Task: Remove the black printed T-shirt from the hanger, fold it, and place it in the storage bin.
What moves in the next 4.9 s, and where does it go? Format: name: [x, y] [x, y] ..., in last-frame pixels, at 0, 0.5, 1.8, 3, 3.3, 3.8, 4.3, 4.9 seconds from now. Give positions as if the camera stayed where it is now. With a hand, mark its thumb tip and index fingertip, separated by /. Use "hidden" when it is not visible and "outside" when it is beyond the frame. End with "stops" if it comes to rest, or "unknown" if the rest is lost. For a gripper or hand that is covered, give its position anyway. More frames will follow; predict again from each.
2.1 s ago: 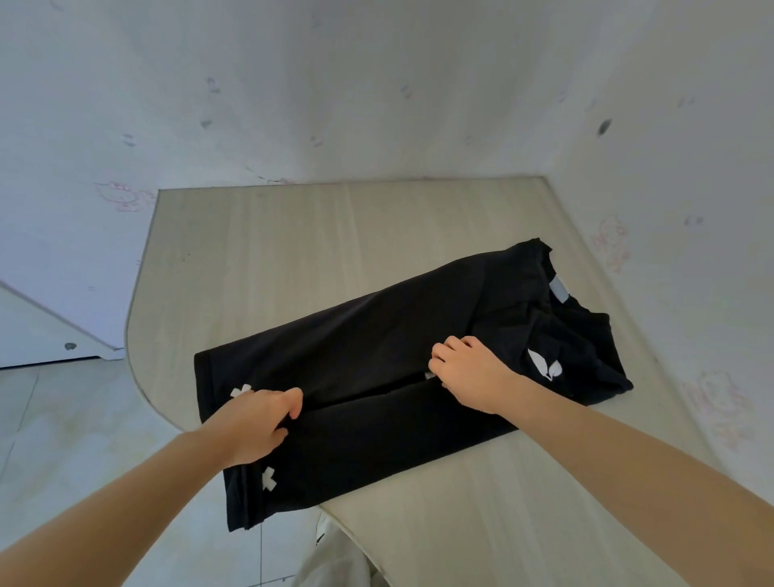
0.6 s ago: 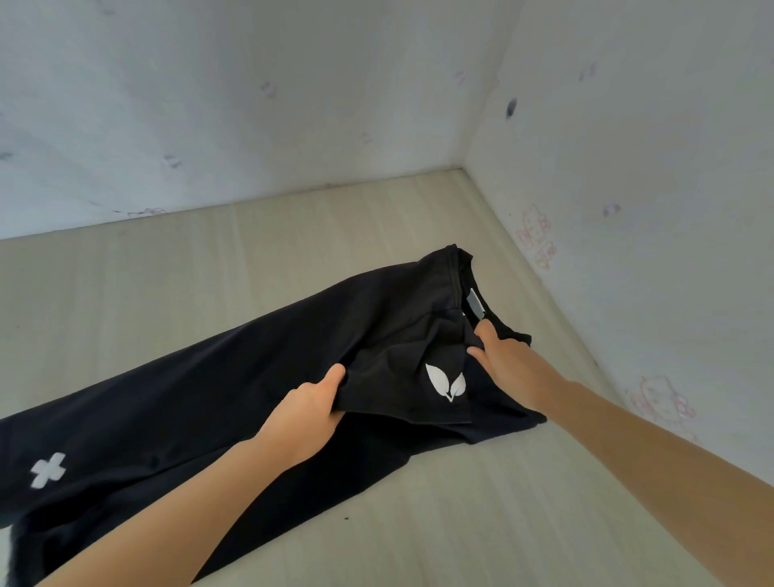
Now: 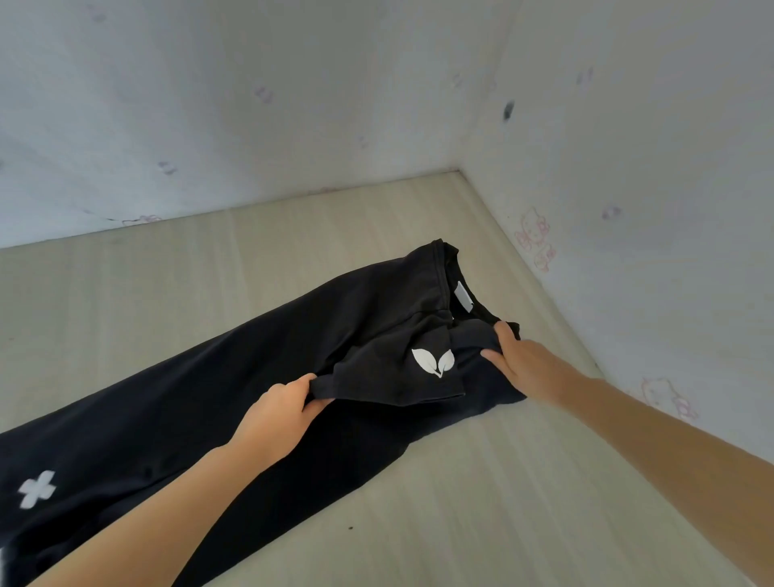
black printed T-shirt: [272, 393] [299, 409] [313, 520] [338, 481] [370, 424] [373, 414] [376, 410] [378, 408]
left hand: [331, 390]/[322, 378] [318, 440]/[309, 431] outside/[206, 583] [239, 503]/[238, 497] [293, 423]/[289, 407] [277, 424]/[266, 449] [229, 395]/[277, 377] [279, 388]/[318, 370]
right hand: [484, 347]/[498, 345] [482, 346]/[516, 318] outside/[366, 563] outside [469, 485]/[455, 501] [455, 476]/[465, 483] [509, 528]/[474, 456] [481, 486]/[451, 437]

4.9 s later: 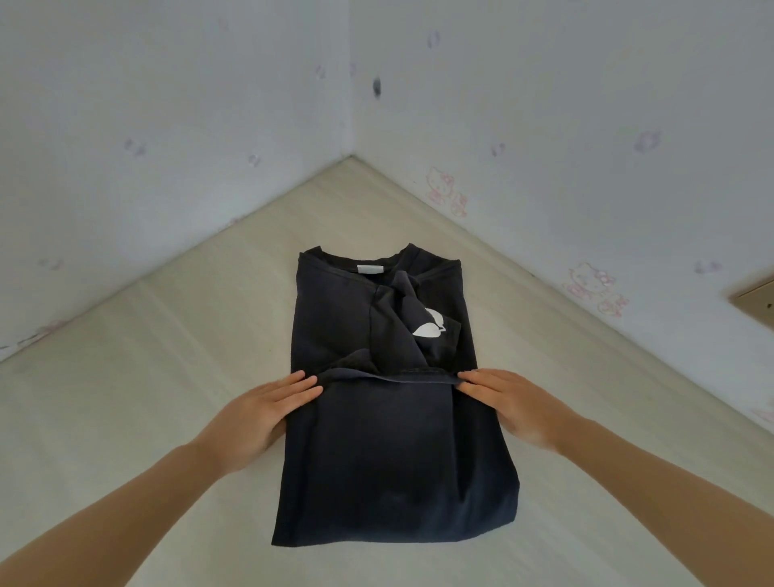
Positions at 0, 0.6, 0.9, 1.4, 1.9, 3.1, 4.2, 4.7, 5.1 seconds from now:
black printed T-shirt: [387, 393] [375, 299] [376, 311] [375, 310] [398, 354] outside outside outside outside
left hand: [289, 423]/[319, 388] [281, 310]/[295, 330] [282, 318]/[288, 343] [298, 294]/[294, 313] [316, 326]/[319, 339] outside outside outside unknown
right hand: [496, 410]/[457, 385] [475, 295]/[471, 318] [473, 315]/[468, 327] [451, 283]/[452, 306] [487, 340]/[474, 351] outside outside outside outside

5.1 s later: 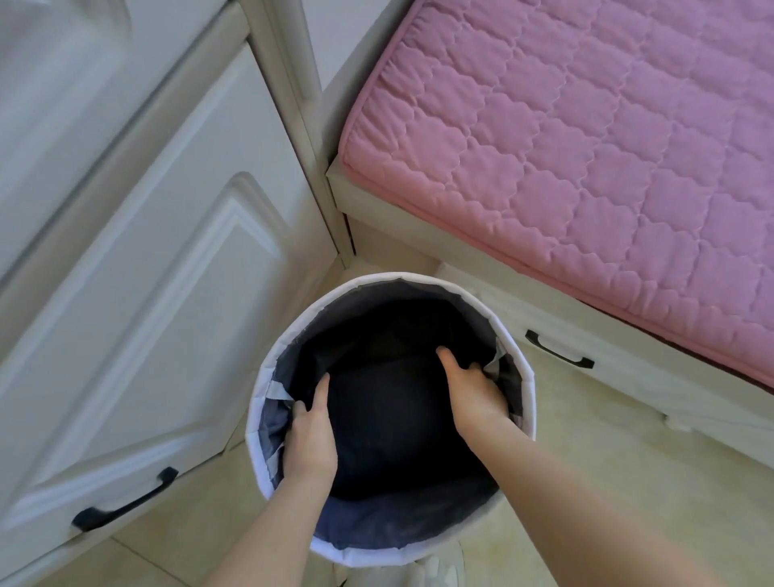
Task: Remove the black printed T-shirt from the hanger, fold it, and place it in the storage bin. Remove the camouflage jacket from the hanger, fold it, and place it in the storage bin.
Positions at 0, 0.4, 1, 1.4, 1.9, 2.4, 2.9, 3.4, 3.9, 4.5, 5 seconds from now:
black printed T-shirt: [387, 418] [390, 413] [430, 562] [430, 562] [430, 562] hidden hidden hidden hidden hidden hidden
right hand: [421, 381]/[449, 364] [474, 406]/[457, 371] unknown

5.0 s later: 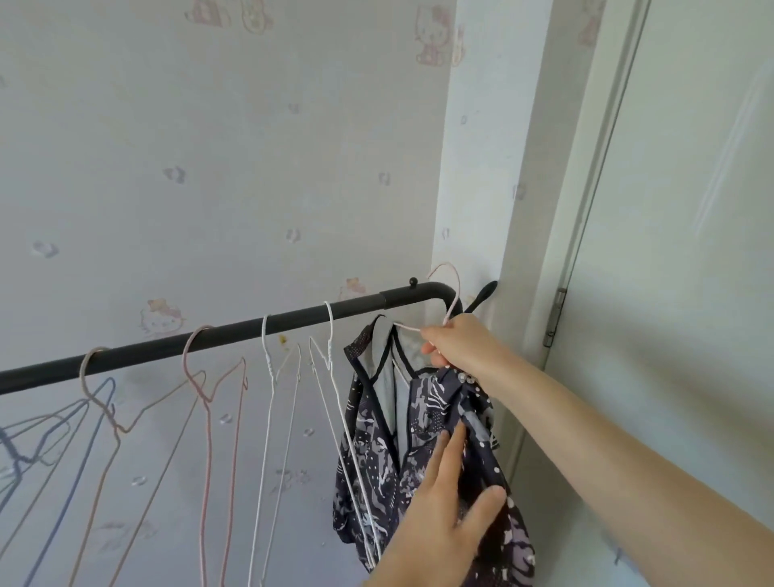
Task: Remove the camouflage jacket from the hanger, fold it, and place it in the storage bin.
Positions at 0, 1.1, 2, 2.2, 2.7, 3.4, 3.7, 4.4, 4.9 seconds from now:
camouflage jacket: [417, 466] outside outside outside outside outside outside hidden hidden
pale pink wire hanger: [438, 333] [701, 516] [561, 455] [482, 435] [426, 388] [443, 400] [443, 400] hidden hidden
left hand: [508, 486]/[464, 414] [409, 488]/[432, 509] outside outside outside outside unknown
right hand: [431, 332]/[425, 350] [700, 493]/[741, 531] [512, 384]/[508, 408] [451, 388]/[447, 387] [401, 354]/[388, 345] [339, 438]/[370, 447] outside unknown

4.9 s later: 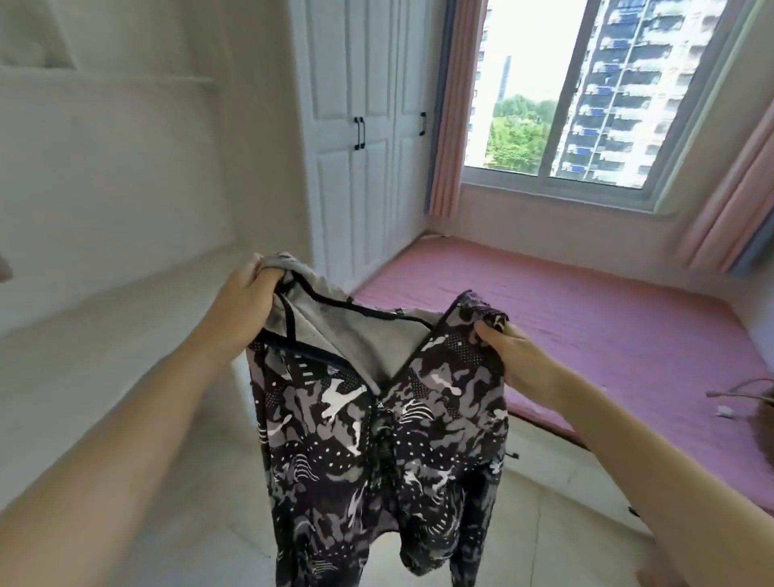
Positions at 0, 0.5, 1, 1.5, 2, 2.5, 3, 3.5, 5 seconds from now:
camouflage jacket: [377, 436] [307, 392] [166, 443] outside outside outside outside outside outside
left hand: [279, 257]/[292, 274] [195, 329]/[157, 335] outside outside outside outside outside outside outside
right hand: [473, 326]/[463, 331] [330, 286]/[312, 243] [189, 301]/[131, 251] outside outside outside outside outside [33, 308]/outside

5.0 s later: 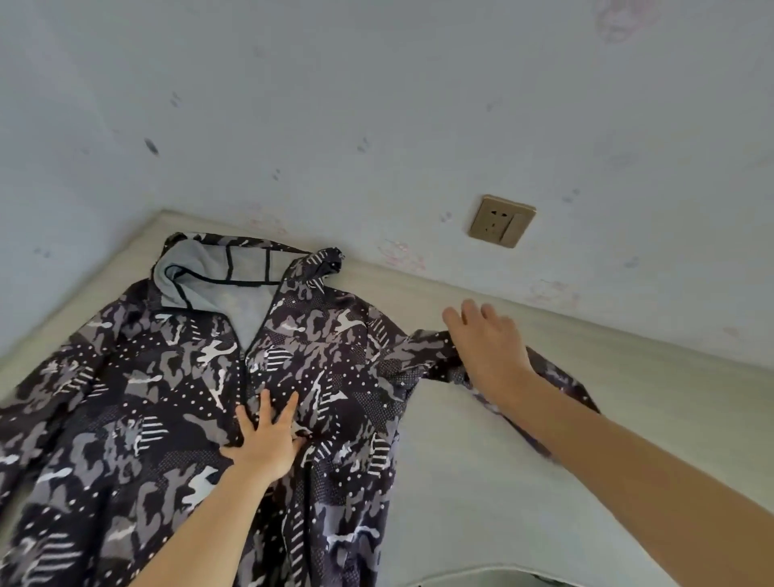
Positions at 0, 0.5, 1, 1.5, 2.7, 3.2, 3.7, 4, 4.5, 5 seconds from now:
camouflage jacket: [224, 442] [257, 442] [274, 432] [296, 413] [251, 413] [183, 451] [211, 433] [206, 433] [197, 432] [192, 427]
left hand: [298, 435]/[293, 391] [333, 424]/[315, 377] [396, 436]/[386, 361] [435, 415]/[412, 344] [351, 336]/[328, 328] unknown
right hand: [482, 363]/[457, 322] [547, 415]/[523, 376] [561, 380]/[571, 346] [630, 410]/[624, 404] [263, 117]/[288, 120] [197, 339]/[208, 342] [301, 306]/[300, 302] [282, 307]/[269, 291] [168, 379]/[188, 371] [259, 349]/[234, 327]

